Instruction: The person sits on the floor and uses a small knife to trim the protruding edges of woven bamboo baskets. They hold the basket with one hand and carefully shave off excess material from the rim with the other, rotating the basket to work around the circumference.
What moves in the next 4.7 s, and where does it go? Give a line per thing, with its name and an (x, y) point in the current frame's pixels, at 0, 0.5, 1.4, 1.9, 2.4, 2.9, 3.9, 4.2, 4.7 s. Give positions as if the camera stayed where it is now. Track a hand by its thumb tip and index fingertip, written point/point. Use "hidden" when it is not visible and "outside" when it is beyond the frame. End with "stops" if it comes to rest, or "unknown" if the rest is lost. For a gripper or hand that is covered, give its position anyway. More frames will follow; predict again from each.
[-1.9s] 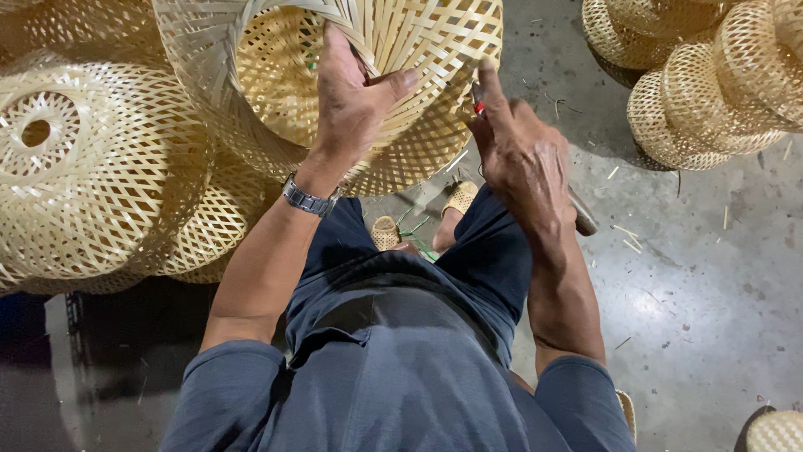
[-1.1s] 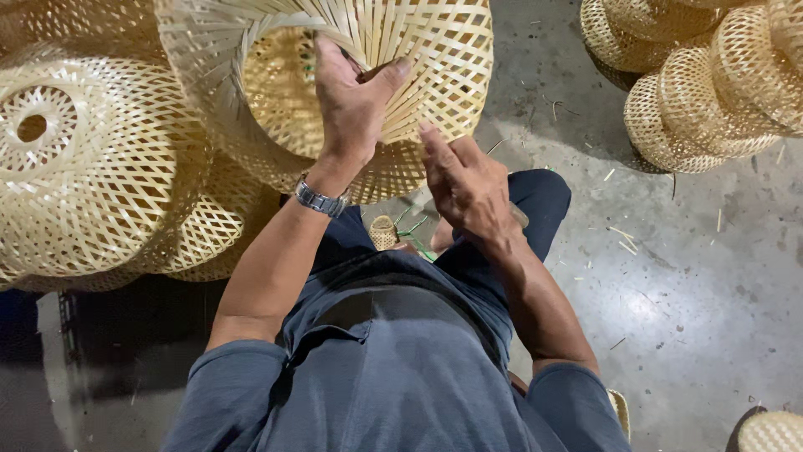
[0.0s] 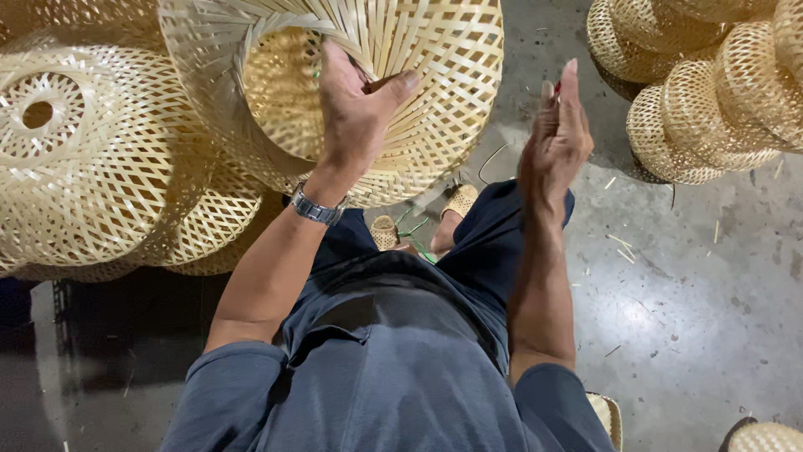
round woven bamboo basket: (333, 73) (317, 63) (320, 70) (312, 75) (305, 74) (306, 79) (370, 101) (346, 87) (300, 81)
small knife with red band: (556, 98) (490, 126) hidden hidden (472, 122) (496, 133) (537, 152) (528, 147) (473, 136)
left hand: (416, 73)/(376, 24) (436, 93)/(389, 32) (441, 100)/(399, 48) (433, 98)/(394, 49) (431, 105)/(392, 53) (425, 106)/(383, 55) (378, 85)/(370, 99) (393, 91)/(384, 106) (404, 105)/(388, 73)
right hand: (543, 103)/(560, 67) (472, 127)/(522, 76) (466, 115)/(480, 77) (457, 125)/(473, 85) (456, 120)/(488, 71) (442, 120)/(459, 73) (560, 125)/(582, 100) (517, 135)/(557, 94) (457, 138)/(505, 80)

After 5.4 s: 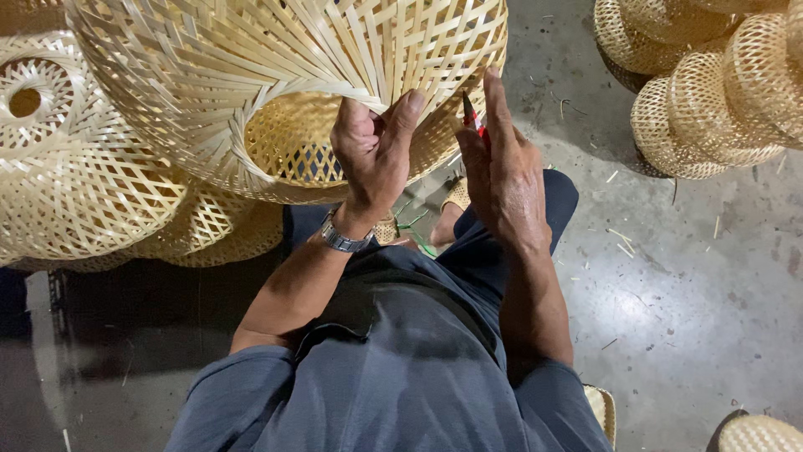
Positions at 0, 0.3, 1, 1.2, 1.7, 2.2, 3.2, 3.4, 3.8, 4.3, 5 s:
round woven bamboo basket: (289, 65) (279, 62) (353, 87) (331, 78) (286, 66) (330, 83) (325, 62) (310, 60) (322, 67) (314, 62) (303, 57)
small knife with red band: (477, 129) (478, 122) (489, 128) (490, 122) (481, 122) (486, 125) (496, 131) (495, 128) (495, 130) (495, 133) (501, 129)
left hand: (413, 100)/(400, 73) (418, 102)/(404, 74) (398, 96)/(391, 99) (397, 100)/(387, 90) (412, 107)/(396, 78) (402, 101)/(390, 98) (399, 92)/(379, 51) (404, 96)/(387, 59) (377, 86)/(361, 56) (381, 95)/(355, 47) (387, 101)/(366, 59)
right hand: (460, 135)/(499, 70) (460, 135)/(508, 57) (476, 111)/(493, 63) (474, 120)/(513, 64) (472, 125)/(506, 64) (465, 129)/(470, 86) (481, 130)/(529, 70) (482, 127)/(521, 71) (527, 103)/(547, 65) (481, 134)/(524, 75) (509, 118)/(529, 74)

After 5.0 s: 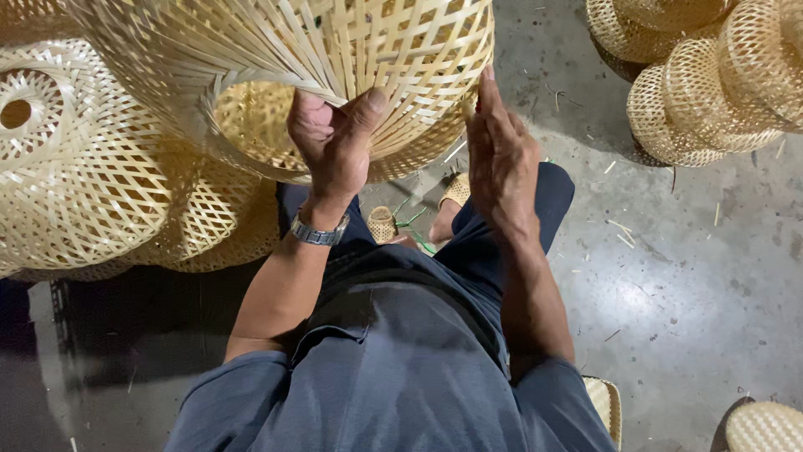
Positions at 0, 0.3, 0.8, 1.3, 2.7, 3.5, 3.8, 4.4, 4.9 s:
round woven bamboo basket: (286, 58) (325, 62) (340, 59) (344, 60) (291, 67) (243, 72) (269, 70) (280, 60) (249, 56)
small knife with red band: (490, 122) (493, 121) (497, 117) hidden (460, 125) hidden hidden (463, 125) (468, 119)
left hand: (373, 99)/(350, 57) (335, 76)/(324, 83) (335, 82)/(319, 78) (345, 84)/(322, 90) (386, 80)/(361, 38) (411, 100)/(397, 76) (403, 104)/(377, 72) (387, 100)/(360, 65) (413, 108)/(403, 88)
right hand: (499, 111)/(517, 66) (541, 91)/(564, 60) (484, 120)/(530, 64) (483, 116)/(498, 64) (445, 127)/(488, 68) (444, 111)/(465, 69) (482, 109)/(501, 73) (451, 128)/(506, 70) (463, 127)/(520, 57)

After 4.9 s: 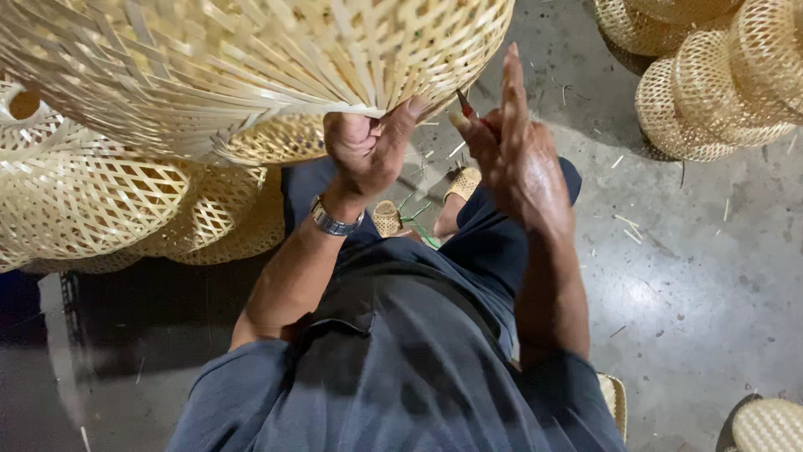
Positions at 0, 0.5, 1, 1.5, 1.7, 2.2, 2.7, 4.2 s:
round woven bamboo basket: (251, 50) (250, 76) (283, 70) (312, 52) (307, 49) (304, 44) (317, 45) (330, 127)
small knife with red band: (470, 114) (472, 118) (473, 122) (475, 125) (474, 123) (481, 119) (484, 118) (486, 163)
left hand: (415, 104)/(405, 83) (426, 97)/(414, 74) (399, 76)/(383, 80) (386, 82)/(362, 38) (388, 84)/(360, 32) (395, 84)/(379, 51) (408, 66)/(397, 27) (365, 175)/(377, 129)
right hand: (466, 122)/(524, 52) (453, 103)/(472, 63) (490, 101)/(495, 71) (462, 121)/(511, 61) (464, 119)/(514, 57) (482, 113)/(514, 55) (490, 106)/(506, 60) (436, 176)/(454, 110)

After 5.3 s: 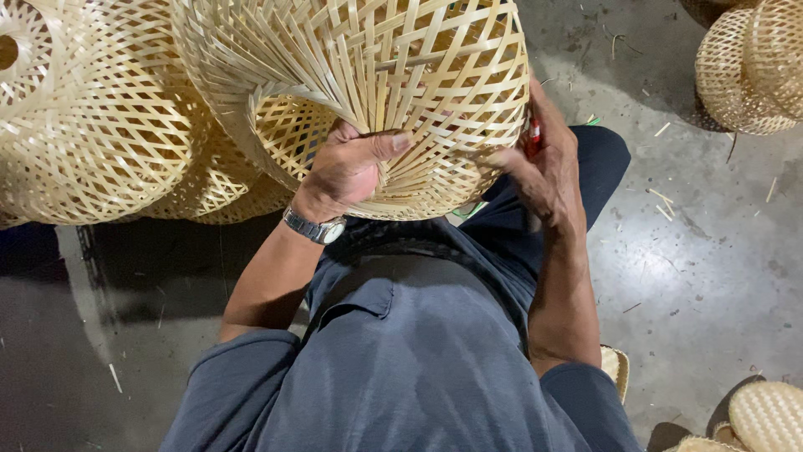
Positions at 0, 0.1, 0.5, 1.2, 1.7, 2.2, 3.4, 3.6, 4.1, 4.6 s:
round woven bamboo basket: (351, 83) (352, 82) (347, 79) (337, 76) (335, 75) (360, 62) (387, 31) (386, 26) (389, 29) (389, 51)
small knife with red band: (534, 132) (529, 138) (506, 166) (519, 142) (517, 127) (545, 161) (561, 129) (542, 132) (582, 138) (549, 140)
left hand: (400, 143)/(406, 97) (401, 145)/(407, 98) (419, 144)/(424, 100) (446, 141)/(460, 115) (457, 142)/(473, 112) (460, 125)/(471, 86) (383, 17)/outside (396, 19)/outside (396, 29)/outside (394, 45)/(402, 15)
right hand: (493, 147)/(535, 68) (514, 142)/(567, 71) (483, 167)/(539, 99) (502, 149)/(569, 75) (519, 143)/(546, 76) (516, 140)/(520, 97) (550, 124)/(577, 81) (522, 133)/(577, 70) (528, 125)/(576, 75) (479, 146)/(519, 94)

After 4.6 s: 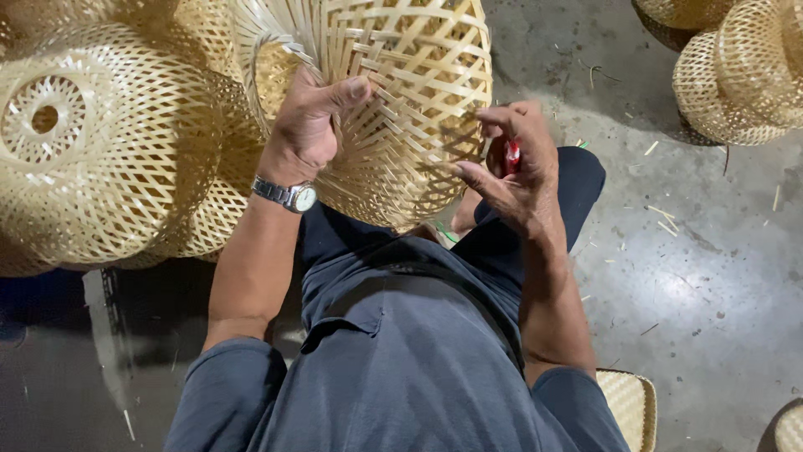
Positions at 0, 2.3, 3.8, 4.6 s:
round woven bamboo basket: (361, 93) (344, 62) (350, 58) (332, 53)
small knife with red band: (513, 154) (494, 151) (487, 148) (443, 205)
left hand: (364, 87)/(370, 62) (359, 17)/(346, 18) (347, 3)/outside outside/(318, 25)
right hand: (453, 166)/(480, 117) (457, 144)/(468, 122) (470, 137)/(462, 141) (438, 178)/(423, 182)

